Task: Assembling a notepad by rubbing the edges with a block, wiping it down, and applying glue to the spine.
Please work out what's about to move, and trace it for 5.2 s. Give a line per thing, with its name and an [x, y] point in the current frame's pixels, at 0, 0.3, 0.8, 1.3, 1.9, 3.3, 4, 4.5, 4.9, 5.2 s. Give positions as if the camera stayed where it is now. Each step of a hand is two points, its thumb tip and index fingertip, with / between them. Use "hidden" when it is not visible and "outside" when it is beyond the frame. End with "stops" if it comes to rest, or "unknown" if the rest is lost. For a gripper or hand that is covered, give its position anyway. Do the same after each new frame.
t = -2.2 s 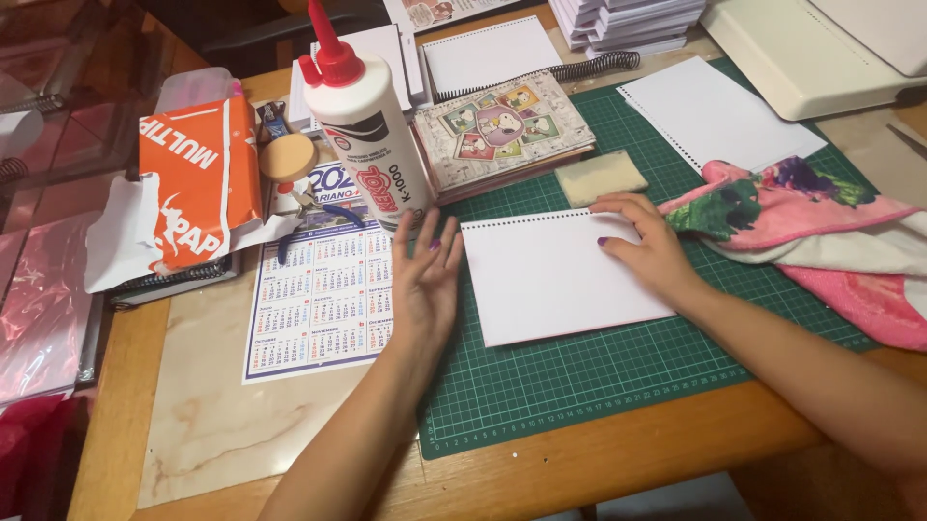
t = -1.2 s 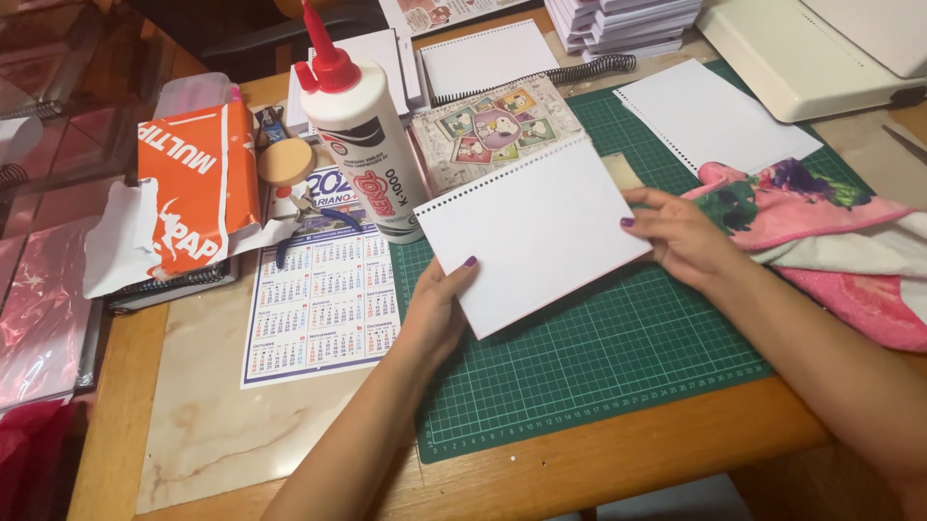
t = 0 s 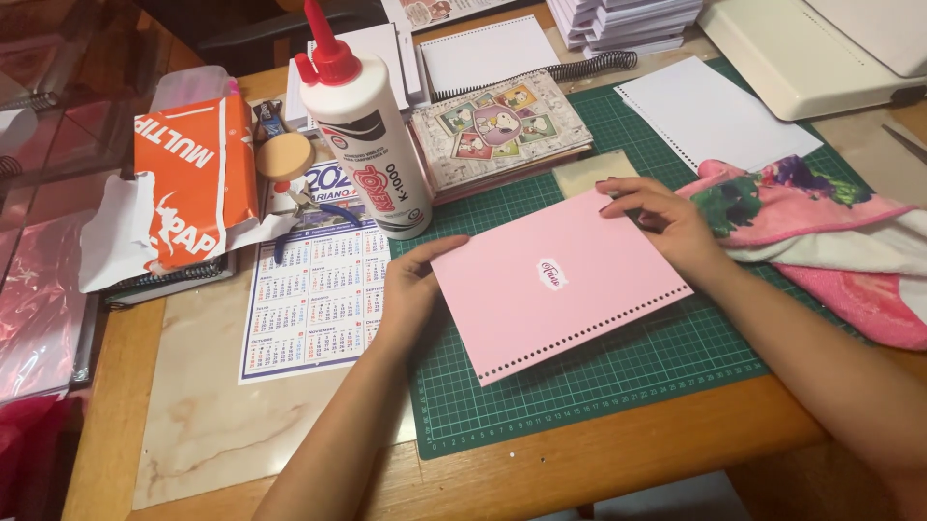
pink and white punched notebook cover: [558, 282] [569, 249] [534, 197] [539, 205] [540, 210] [537, 213] [539, 218] [547, 228] [561, 232] [629, 167]
left hand: [470, 266]/[468, 237] [467, 266]/[471, 254] [480, 272]/[482, 291] [477, 264]/[483, 292] [473, 260]/[484, 299] [484, 282]/[487, 293] [485, 281]/[491, 291] [475, 274]/[485, 296] [470, 264]/[480, 297] [466, 261]/[489, 297]
right hand: [610, 237]/[606, 213] [620, 218]/[613, 196] [625, 197]/[624, 204] [627, 200]/[624, 208] [627, 201]/[622, 209] [640, 195]/[633, 201] [641, 195]/[633, 200] [634, 208]/[625, 198] [653, 198]/[638, 187] [729, 136]/[722, 131]

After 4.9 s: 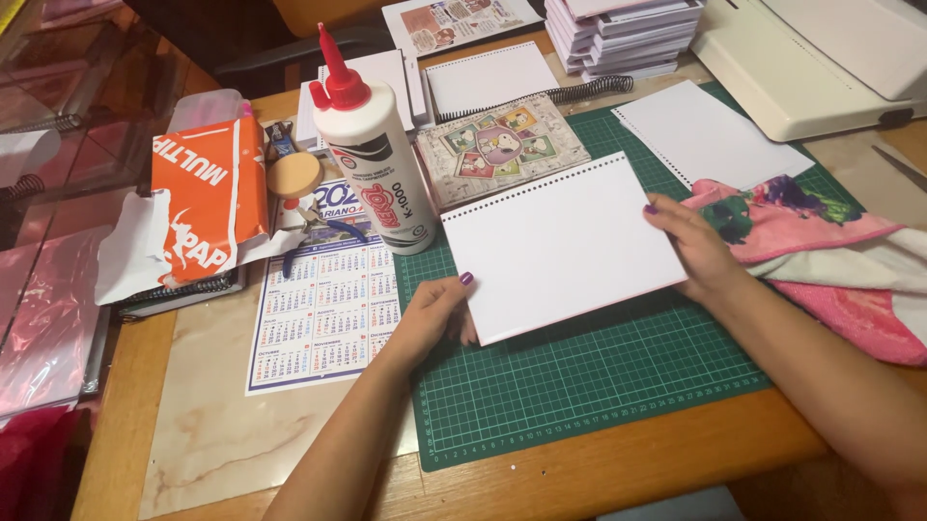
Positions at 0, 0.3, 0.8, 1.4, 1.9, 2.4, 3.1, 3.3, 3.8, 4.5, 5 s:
pink and white punched notebook cover: [559, 247] [624, 185] [781, 74] [793, 84] [785, 82] stops
pink floral towel: [826, 258] [826, 258] [826, 258] [826, 258] [826, 258] [826, 258] [827, 228] [843, 233] [837, 248] stops
left hand: [470, 278]/[481, 310] [467, 275]/[489, 311] [474, 283]/[489, 314] [480, 291]/[489, 317] [481, 293]/[489, 318] [480, 291]/[488, 316] [481, 289]/[488, 312] [482, 289]/[488, 313] [475, 290]/[486, 277] [500, 316]/[497, 270] [499, 316]/[495, 272]
right hand: [648, 215]/[634, 204] [719, 156]/[713, 151] [843, 104]/[845, 92] [823, 127]/[828, 119] [807, 127]/[811, 123] [815, 136]/[832, 129] [719, 247]/[693, 240] [752, 265]/[737, 268] [665, 241]/[656, 232] [509, 200]/[492, 170] [523, 191]/[508, 182]

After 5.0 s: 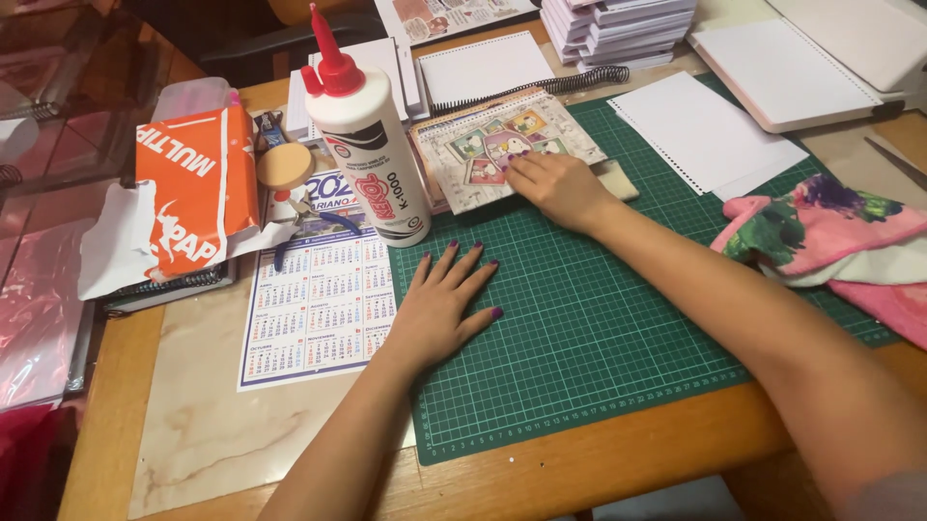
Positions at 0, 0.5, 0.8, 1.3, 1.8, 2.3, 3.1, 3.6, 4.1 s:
pink floral towel: [837, 243] [837, 243] [837, 243] [837, 243] [837, 243] [837, 243] [837, 243] [837, 243] [887, 233]
cartoon-printed cover with grey board backing: [510, 148] [560, 98] [561, 189] [554, 263] [566, 282] stops
left hand: [499, 310]/[494, 265] [497, 305]/[499, 254] [496, 279]/[483, 223] [470, 275]/[466, 239] [487, 291]/[483, 252] [513, 325]/[500, 266] [522, 341]/[520, 278] [523, 339]/[522, 279] [523, 319]/[527, 282]
right hand: [522, 183]/[506, 173] [600, 123]/[602, 122] [591, 228]/[601, 186] [622, 221]/[614, 182] [630, 257]/[624, 201] [622, 266]/[608, 229] [623, 279]/[602, 235] [624, 272]/[603, 234] [723, 259]/[708, 256]

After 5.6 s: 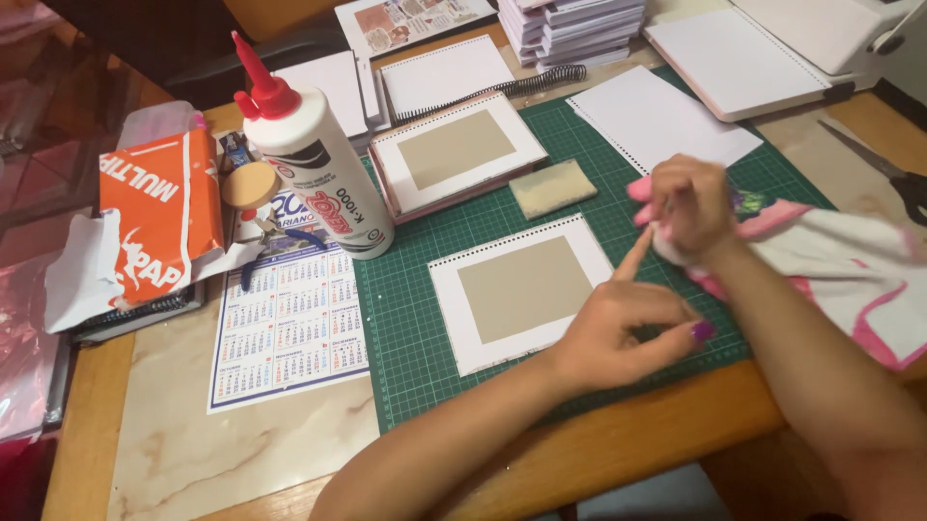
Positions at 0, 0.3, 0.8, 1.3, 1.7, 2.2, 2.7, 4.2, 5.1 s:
pink floral towel: [804, 260] [838, 275] [764, 233] stops
white punched paper sheet: [652, 122] [652, 122] [652, 122] [647, 117] [592, 101] [546, 279] [525, 284] stops
left hand: [695, 326]/[692, 339] [547, 279]/[548, 305] [507, 309]/[511, 305] [504, 307]/[508, 306] [481, 287]/[491, 270] [403, 251]/[406, 216] [430, 261]/[408, 229] [449, 335]/[456, 293] [448, 335]/[455, 295]
right hand: [674, 192]/[658, 219] [641, 202]/[677, 228] [629, 183]/[648, 151] [649, 163]/[655, 162] [648, 108]/[634, 106] [588, 199]/[580, 200] [586, 240]/[577, 187] [604, 272]/[577, 250] [604, 272]/[577, 250]

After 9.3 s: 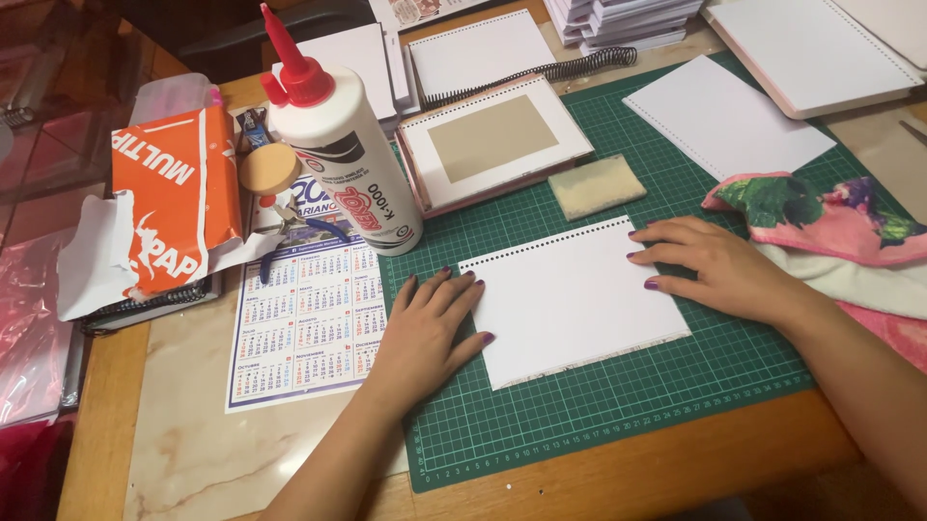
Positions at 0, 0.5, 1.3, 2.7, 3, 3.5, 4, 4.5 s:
white punched paper sheet: [572, 300] [572, 300] [573, 304] [517, 157] [514, 159] [508, 152] stops
white glue bottle with red nozzle: [343, 153] [343, 153] [343, 153] [343, 153] [343, 153] [343, 153] [345, 157] [392, 193]
left hand: [490, 336]/[480, 286] [490, 337]/[479, 287] [490, 333]/[490, 276] [470, 306]/[482, 282] [473, 307]/[488, 292] [375, 228]/[288, 188] [405, 192]/[308, 149] [373, 188]/[416, 167]
right hand: [654, 286]/[632, 264] [656, 286]/[632, 260] [655, 287]/[630, 245] [606, 157]/[625, 119] [605, 143]/[620, 115] [618, 178]/[610, 164] [573, 201]/[566, 193] [554, 159]/[524, 169]

